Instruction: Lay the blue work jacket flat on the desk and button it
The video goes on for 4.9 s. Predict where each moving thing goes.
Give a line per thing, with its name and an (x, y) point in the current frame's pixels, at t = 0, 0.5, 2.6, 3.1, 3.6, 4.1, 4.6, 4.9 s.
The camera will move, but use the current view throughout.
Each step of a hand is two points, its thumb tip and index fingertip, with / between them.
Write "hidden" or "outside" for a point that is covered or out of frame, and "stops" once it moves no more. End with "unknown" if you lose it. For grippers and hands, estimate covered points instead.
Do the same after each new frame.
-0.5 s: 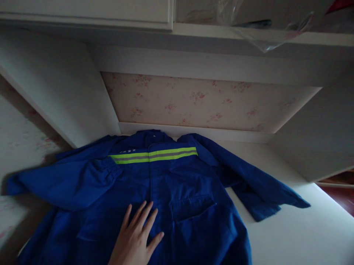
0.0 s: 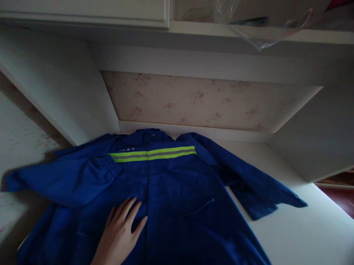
blue long-sleeved work jacket with reflective stripe: (149, 199) (149, 182) (149, 182) (149, 182) (149, 182) (153, 171) stops
left hand: (143, 219)/(141, 203) (128, 168)/(128, 168) unknown

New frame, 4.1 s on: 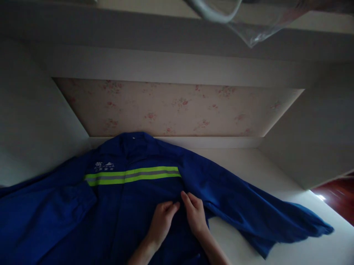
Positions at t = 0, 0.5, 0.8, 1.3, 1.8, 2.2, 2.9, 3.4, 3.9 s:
left hand: (179, 203)/(170, 216) (183, 207)/(173, 220) (183, 208)/(174, 221) (185, 210)/(176, 223) (185, 211)/(177, 224) (186, 211)/(177, 224) (186, 213)/(177, 226) stops

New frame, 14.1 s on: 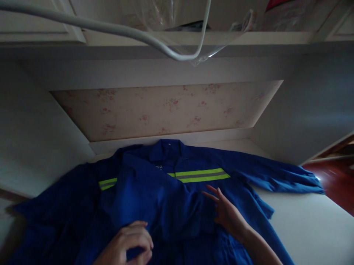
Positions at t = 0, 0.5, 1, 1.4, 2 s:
left hand: (147, 255)/(149, 260) (129, 211)/(127, 197) (147, 206)/(146, 192) (147, 201)/(146, 194) (135, 222)/(139, 213)
right hand: (220, 188)/(207, 186) (220, 218)/(215, 207) (300, 173)/(285, 175) (276, 160)/(275, 158) (205, 210)/(203, 217)

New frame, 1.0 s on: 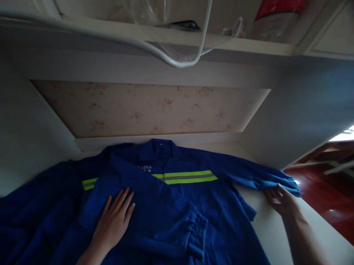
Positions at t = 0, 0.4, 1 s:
blue long-sleeved work jacket with reflective stripe: (166, 213) (169, 213) (159, 218)
left hand: (132, 207)/(133, 193) (132, 202)/(132, 194) (117, 224)/(123, 214)
right hand: (280, 177)/(268, 179) (259, 164)/(259, 162) (190, 212)/(187, 219)

